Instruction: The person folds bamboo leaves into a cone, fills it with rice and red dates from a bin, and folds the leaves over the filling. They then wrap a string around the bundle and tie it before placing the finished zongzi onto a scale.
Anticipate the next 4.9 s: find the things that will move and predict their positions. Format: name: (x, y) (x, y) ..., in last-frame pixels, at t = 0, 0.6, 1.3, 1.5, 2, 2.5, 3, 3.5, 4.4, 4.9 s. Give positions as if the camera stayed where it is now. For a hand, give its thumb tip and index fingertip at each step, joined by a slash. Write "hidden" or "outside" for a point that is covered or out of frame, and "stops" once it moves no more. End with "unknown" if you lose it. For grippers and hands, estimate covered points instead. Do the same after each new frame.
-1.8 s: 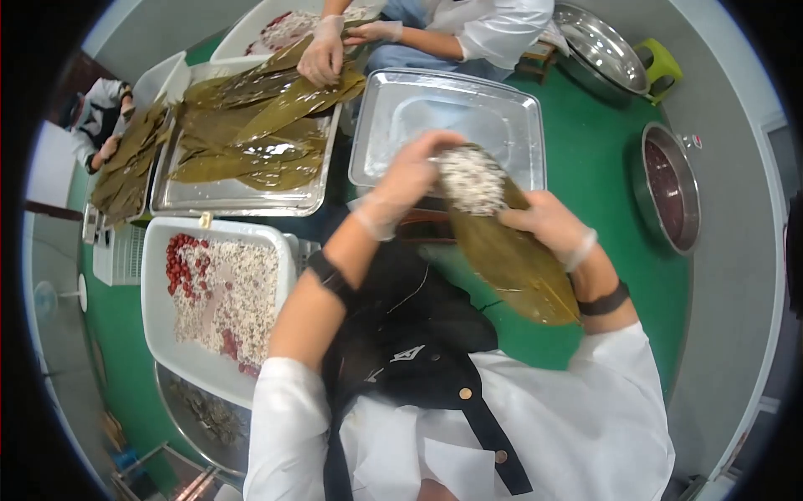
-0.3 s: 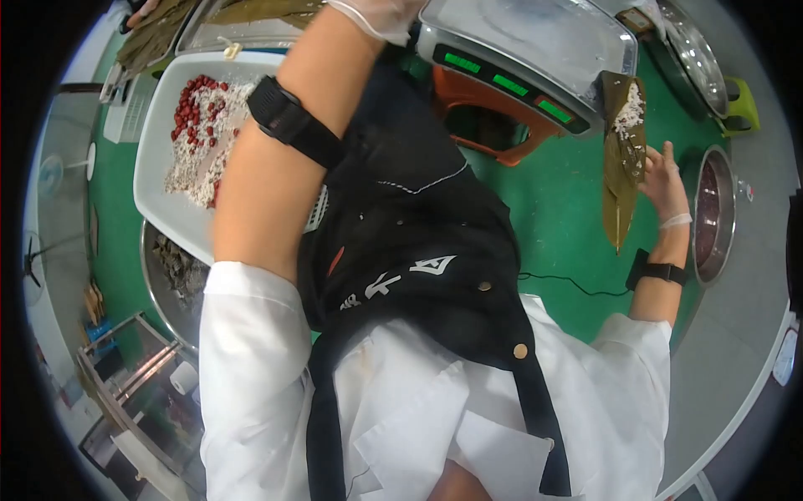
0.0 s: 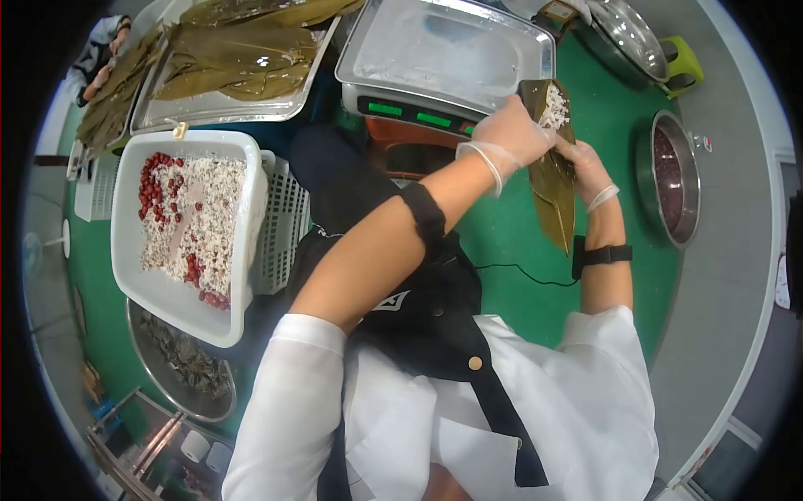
rice-filled bamboo leaf bundle (zongzi): (550, 135) (298, 162) (190, 278) (195, 273) (174, 278) (165, 268) (158, 266) (155, 267) (151, 268) (153, 251)
left hand: (550, 135)/(509, 109) (232, 139)/(263, 117) (161, 283)/(162, 251) (167, 281)/(167, 255) (153, 283)/(151, 251) (169, 275)/(159, 261) (159, 271)/(154, 263) (153, 255)/(156, 257) (149, 265)/(152, 257) (135, 266)/(148, 236)
right hand: (556, 137)/(542, 137) (306, 162)/(316, 155) (170, 271)/(157, 278) (166, 234)/(153, 235) (182, 270)/(172, 277) (171, 267)/(156, 257) (163, 260)/(144, 254) (137, 266)/(146, 244) (134, 270)/(142, 238) (145, 247)/(149, 226)

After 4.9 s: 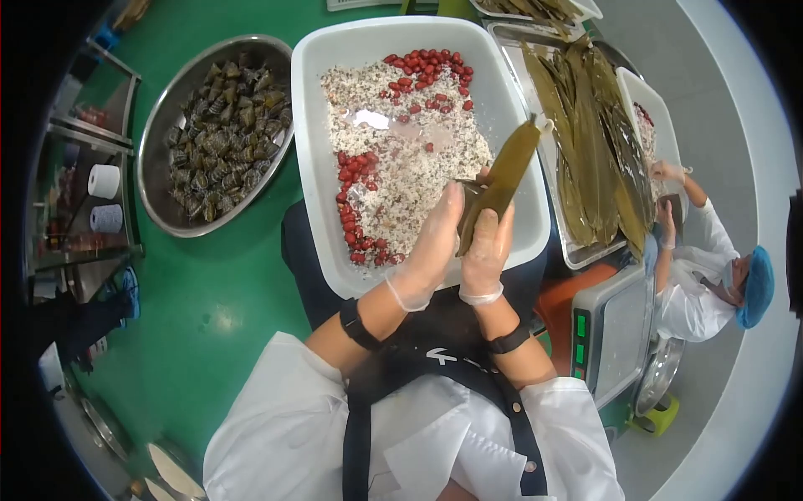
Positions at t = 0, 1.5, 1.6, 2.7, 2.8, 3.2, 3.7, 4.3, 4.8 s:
rice-filled bamboo leaf bundle (zongzi): (478, 207) (507, 232) (506, 232) (487, 243) (486, 244) (489, 231) (458, 223) (463, 229) (461, 234)
left hand: (459, 184)/(483, 183) (511, 240)/(505, 210) (508, 237)/(503, 209) (485, 216)/(497, 216) (484, 212)/(500, 214) (481, 205)/(501, 205) (451, 207)/(471, 200) (448, 208)/(469, 201) (447, 207)/(460, 209)
right hand: (492, 205)/(490, 175) (514, 239)/(509, 219) (523, 241)/(513, 226) (516, 258)/(494, 236) (514, 263)/(491, 239) (491, 255)/(490, 230) (507, 245)/(528, 204) (476, 252)/(491, 214) (495, 261)/(497, 232)

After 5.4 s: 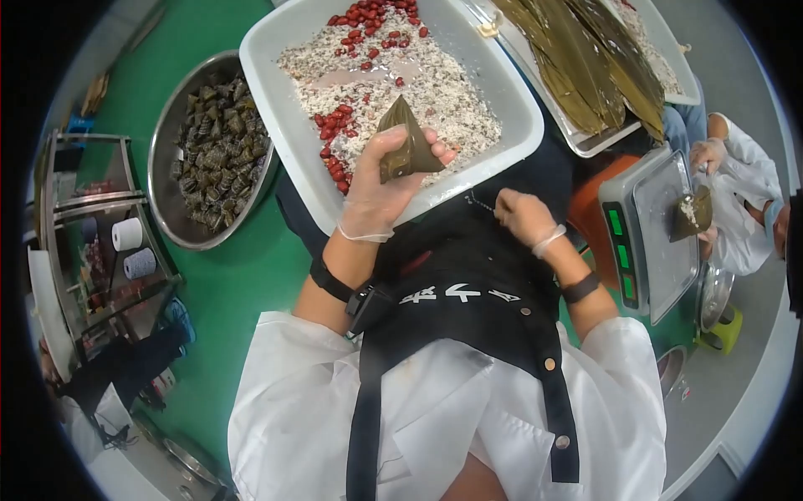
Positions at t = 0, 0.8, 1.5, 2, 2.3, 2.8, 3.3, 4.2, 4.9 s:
rice-filled bamboo leaf bundle (zongzi): (406, 144) (472, 116) (488, 139) (497, 166) (479, 125) (502, 125) (497, 134) (512, 113) (513, 123)
blue and white string: (484, 204) (513, 88) (481, 142) (504, 161) (474, 131) (498, 116) (510, 114) (513, 115) (514, 122)
left hand: (396, 133)/(420, 129) (484, 118)/(501, 113) (487, 177)/(484, 113) (486, 194)/(495, 115) (491, 163)/(453, 58) (509, 172)/(494, 92) (469, 141)/(485, 74) (514, 151)/(494, 101) (503, 161)/(497, 104)
right hand: (501, 210)/(503, 213) (535, 94)/(540, 89) (494, 121)/(486, 116) (511, 129)/(508, 115) (498, 115)/(483, 111) (506, 129)/(499, 103) (536, 128)/(530, 114) (532, 142)/(512, 130) (515, 100)/(500, 99)

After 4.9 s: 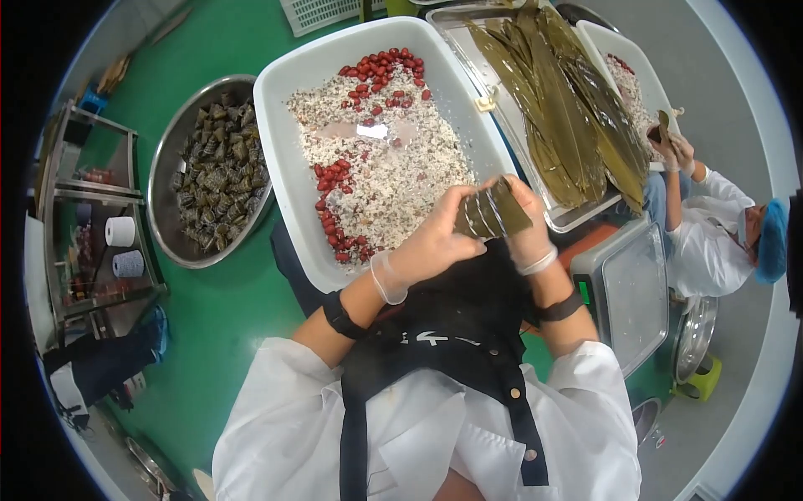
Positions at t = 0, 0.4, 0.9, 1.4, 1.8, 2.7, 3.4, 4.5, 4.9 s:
rice-filled bamboo leaf bundle (zongzi): (491, 212) (506, 222) (514, 234) (471, 232) (453, 211) (462, 196) (434, 218) (428, 202) (419, 202)
blue and white string: (491, 212) (506, 219) (514, 235) (481, 245) (450, 217) (451, 196) (446, 219) (463, 239) (470, 248)
left hand: (477, 247)/(478, 193) (505, 252)/(485, 171) (499, 272)/(492, 209) (457, 254)/(470, 207) (434, 241)/(436, 189) (431, 211)/(420, 164) (443, 212)/(443, 192) (446, 225)/(423, 158) (430, 222)/(423, 175)
right hand: (495, 192)/(483, 186) (504, 234)/(497, 198) (531, 257)/(510, 206) (506, 237)/(499, 225) (445, 264)/(443, 253) (454, 220)/(459, 178) (462, 225)/(465, 215) (434, 221)/(441, 209) (455, 195)/(453, 201)

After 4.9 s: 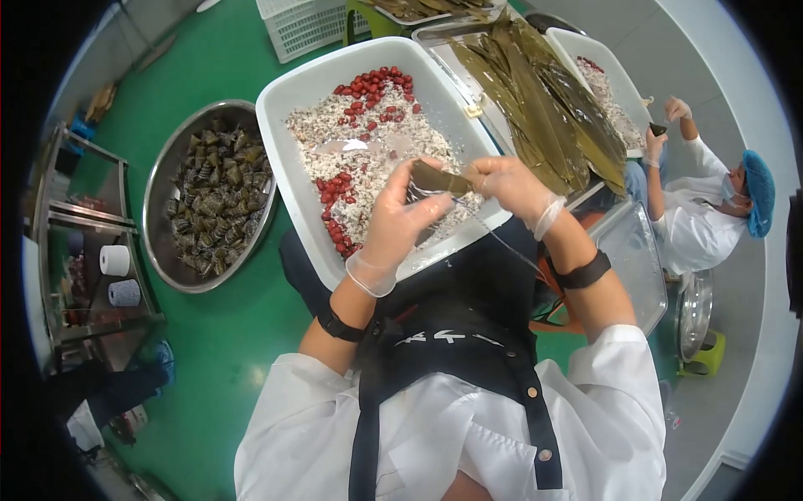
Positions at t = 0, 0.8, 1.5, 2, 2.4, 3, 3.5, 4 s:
rice-filled bamboo leaf bundle (zongzi): (435, 185) (395, 175) (421, 177) (441, 160) (459, 84) (462, 96) hidden hidden
blue and white string: (483, 223) (459, 186) (429, 185) (452, 169) (477, 98) (480, 107) (510, 221) (510, 221)
left hand: (448, 202)/(437, 163) (398, 165)/(394, 151) (431, 171)/(416, 147) (452, 151)/(443, 140) (470, 88)/(457, 77) (472, 101)/(461, 88) (200, 150)/(172, 168) (280, 150)/(248, 139)
right hand: (464, 179)/(462, 187) (524, 192)/(519, 192) (462, 189)/(459, 179) (482, 164)/(477, 158) (488, 92)/(485, 91) (489, 105)/(490, 106) (578, 166)/(580, 167) (580, 149)/(578, 150)

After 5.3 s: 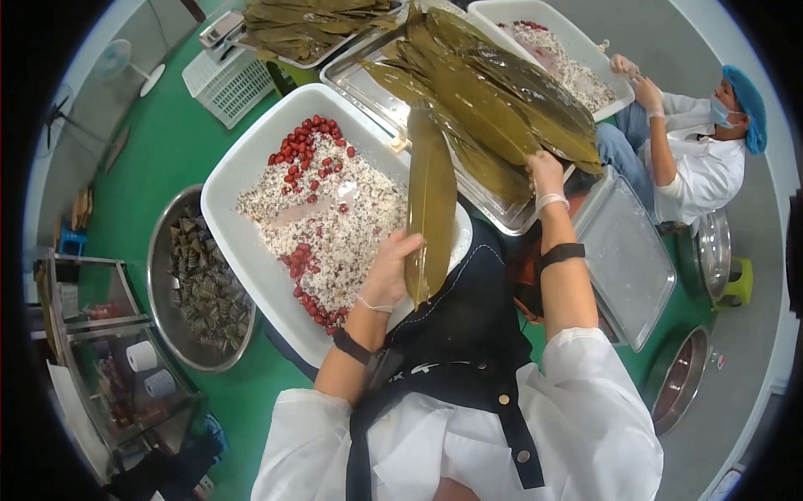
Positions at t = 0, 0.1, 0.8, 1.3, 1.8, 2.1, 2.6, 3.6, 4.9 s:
bamboo leaf: (430, 200) (431, 202) (452, 266) (456, 267) (441, 265) (441, 260) (435, 257) (431, 260) (406, 209)
bamboo leaf: (487, 113) (481, 113) (453, 206) (460, 244) (448, 250) (450, 247) (443, 244) (438, 248) (407, 205)
left hand: (422, 241)/(429, 226) (422, 241)/(430, 230) (446, 278)/(445, 264) (444, 278)/(464, 270) (431, 280)/(439, 265) (433, 277)/(442, 265) (425, 273)/(435, 259) (427, 265)/(433, 252) (377, 250)/(382, 230)
right hand: (526, 158)/(525, 161) (522, 154)/(522, 153) (489, 259)/(479, 239) (479, 323)/(471, 304) (538, 328)/(539, 311) (522, 331)/(524, 313) (535, 341)/(536, 337) (559, 341)/(558, 339) (432, 183)/(419, 179)

